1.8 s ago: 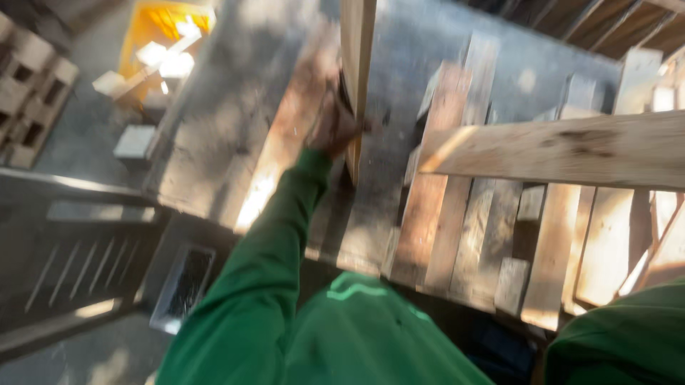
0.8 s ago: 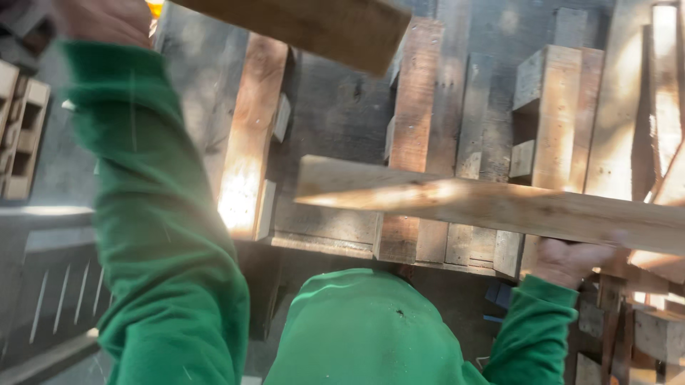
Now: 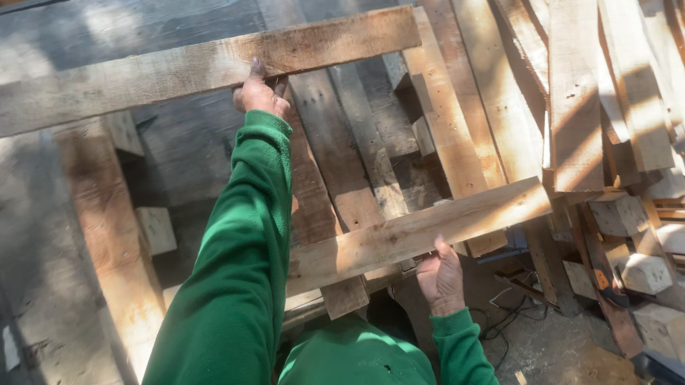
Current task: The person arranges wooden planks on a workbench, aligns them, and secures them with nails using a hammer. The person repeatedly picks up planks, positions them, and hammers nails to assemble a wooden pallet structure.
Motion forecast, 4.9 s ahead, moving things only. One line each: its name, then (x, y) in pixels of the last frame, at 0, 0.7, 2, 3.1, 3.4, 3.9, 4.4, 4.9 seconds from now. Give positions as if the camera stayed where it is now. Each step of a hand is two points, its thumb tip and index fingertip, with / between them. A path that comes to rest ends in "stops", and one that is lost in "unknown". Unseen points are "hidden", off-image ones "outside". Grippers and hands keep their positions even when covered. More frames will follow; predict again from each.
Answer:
long pale wooden plank with knots: (401, 238) (370, 249) (338, 254) (326, 262) (335, 261) (372, 258) (390, 246) (403, 238)
long weathered wooden plank: (203, 67) (241, 31) stops
left hand: (251, 59)/(251, 67) (308, 255)/(303, 242) (199, 318)/(202, 309) (453, 246)/(451, 204) (466, 254)/(457, 206) (477, 239)/(475, 199) (481, 235)/(481, 194) (483, 233)/(481, 191)
right hand: (439, 238)/(434, 228) (420, 242)/(407, 238) (503, 226)/(503, 223) (497, 224)/(493, 226) (490, 227)/(483, 226) (478, 245)/(480, 224) (495, 234)/(470, 230) (487, 219)/(460, 212)

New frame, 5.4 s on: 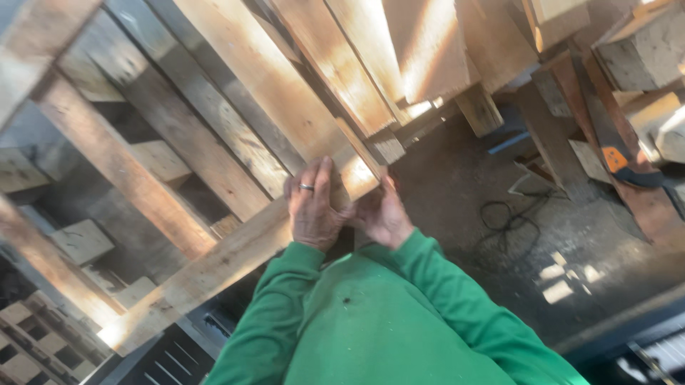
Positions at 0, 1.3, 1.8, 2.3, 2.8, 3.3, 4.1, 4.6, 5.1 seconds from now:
long pale wooden plank with knots: (238, 255) (222, 260) (205, 260) (212, 258) (208, 250) (216, 244) (216, 323) stops
pale pallet runner with blocks: (262, 75) (245, 27) (309, 83) (309, 83) (309, 83) (309, 83) (309, 83) hidden hidden
left hand: (360, 197)/(326, 156) (360, 197)/(329, 149) (359, 189)/(329, 142) (362, 189)/(335, 141) (254, 259)/(197, 228) (228, 271)/(179, 243) (260, 375)/(241, 362) outside outside
right hand: (385, 170)/(354, 180) (293, 55)/(300, 71) (374, 141)/(371, 130) (381, 147)/(379, 142) (373, 139)/(369, 132) (373, 118)/(369, 124) (307, 254)/(295, 247) outside outside

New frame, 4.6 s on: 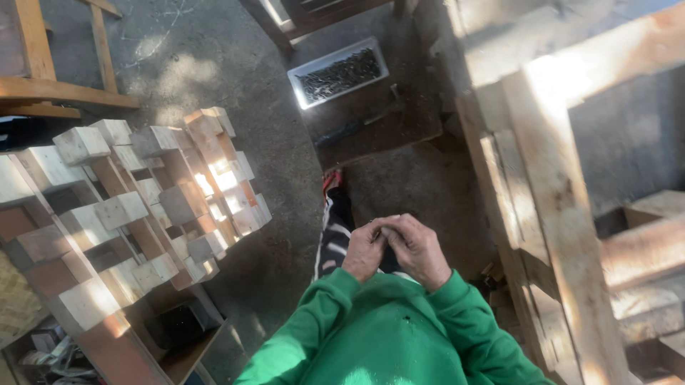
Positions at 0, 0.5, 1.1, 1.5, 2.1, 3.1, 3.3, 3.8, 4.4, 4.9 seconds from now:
handful of nails: hidden hidden hidden hidden (389, 105) (393, 117) (399, 110) (385, 128) (413, 107) (391, 108)
left hand: (391, 231)/(399, 219) (302, 107)/(304, 101) (325, 100)/(324, 96) (343, 91)/(343, 93) (377, 85)/(388, 100) (388, 100)/(392, 94) (383, 94)/(396, 98) (372, 110)/(383, 111) (391, 90)/(408, 96) (373, 89)/(386, 100)
right hand: (387, 232)/(382, 222) (336, 111)/(335, 100) (345, 114)/(347, 98) (371, 118)/(372, 112) (397, 110)/(397, 91) (432, 107)/(433, 107) (415, 110)/(416, 105) (418, 122)/(423, 108) (427, 104)/(430, 101) (432, 123)/(432, 123)

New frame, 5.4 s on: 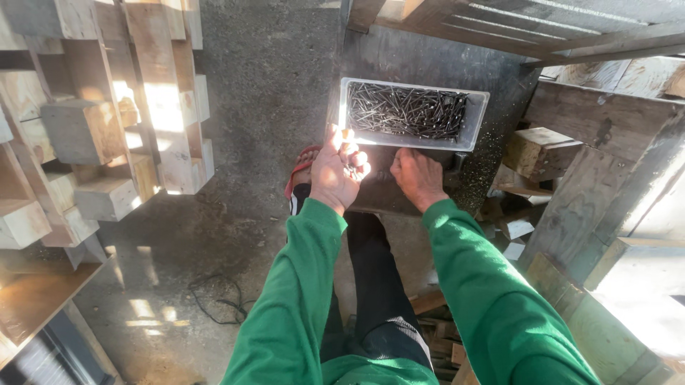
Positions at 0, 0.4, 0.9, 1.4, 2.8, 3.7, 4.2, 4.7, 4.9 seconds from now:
claw hammer with black grip: (385, 171) (385, 171) (385, 171) (385, 171) (385, 171) (418, 269) (435, 339) outside outside
handful of nails: (350, 163) (361, 160) (340, 161) (352, 154) (388, 223) (423, 297) outside outside outside
left hand: (334, 127)/(345, 139) (338, 125)/(356, 139) (325, 128)/(341, 144) (332, 120)/(349, 133) (384, 208)/(393, 193) (428, 283)/(434, 276) outside outside outside
right hand: (397, 160)/(402, 159) (380, 168)/(385, 164) (381, 128)/(389, 123) (398, 129)/(400, 124) (403, 186)/(395, 182) (416, 248)/(413, 253) (443, 330)/(438, 328) outside outside

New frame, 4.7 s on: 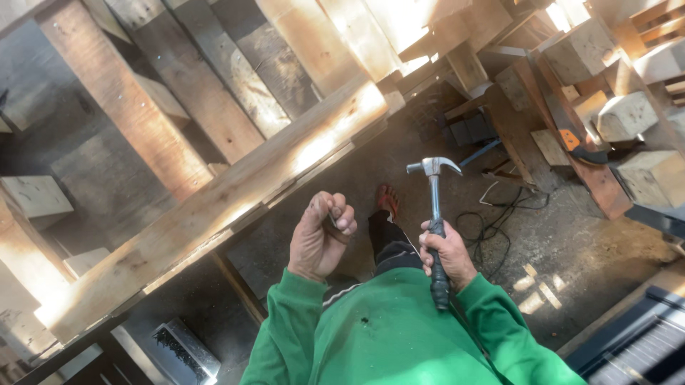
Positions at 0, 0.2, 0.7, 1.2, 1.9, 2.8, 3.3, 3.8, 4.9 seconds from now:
long pale wooden plank with knots: (219, 205) (219, 205) (219, 205) (219, 205) (219, 205) (219, 205) (219, 205) (219, 205) outside
claw hammer with black grip: (436, 219) (451, 186) (429, 179) (407, 180) (400, 170) (429, 153) (446, 150) (402, 144) (90, 311)
handful of nails: (332, 221) (332, 164) (334, 97) (352, 111) (359, 117) (322, 103) (324, 103) (287, 112) outside
left hand: (315, 203)/(325, 212) (326, 139)/(333, 150) (357, 92)/(352, 94) (370, 108)/(365, 107) (377, 115)/(375, 110) (324, 86)/(328, 83) (327, 86)/(332, 82) (283, 100)/(283, 96) outside
right hand: (422, 237)/(422, 225) (437, 228)/(439, 203) (426, 217)/(420, 219) (399, 215)/(393, 221) (394, 201)/(392, 213) (411, 199)/(407, 206) (433, 192)/(430, 195) (397, 182)/(395, 184) (126, 318)/(147, 314)

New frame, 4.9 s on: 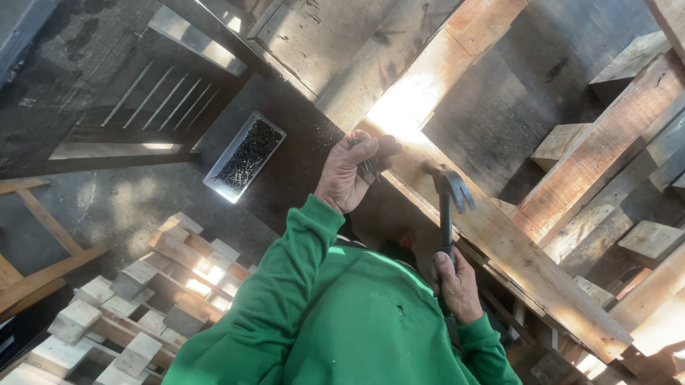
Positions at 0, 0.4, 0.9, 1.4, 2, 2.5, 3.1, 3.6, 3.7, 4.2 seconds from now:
long pale wooden plank with knots: (498, 237) (491, 247) (476, 244) (493, 214) stops
claw hammer with black grip: (446, 225) (430, 218) (438, 209) (435, 204) (434, 182) (449, 167) (430, 251) (400, 219) stops
handful of nails: (369, 169) (365, 158) (361, 153) (357, 132) (352, 127) (336, 126) (356, 121) hidden hidden hidden
left hand: (370, 143)/(366, 144) (368, 129)/(369, 131) (360, 119)/(370, 125) (378, 123)/(376, 118) (374, 125)/(370, 118) (355, 110)/(356, 109) (385, 120)/(373, 115) (385, 114)/(376, 106) stops
right hand: (438, 254)/(434, 262) (432, 249)/(427, 255) (439, 240)/(434, 253) (431, 243)/(427, 250) (429, 216)/(425, 221) (439, 211)/(434, 214) (440, 296)/(441, 302) (396, 226)/(394, 230) (396, 224)/(393, 227) (395, 221)/(392, 225)

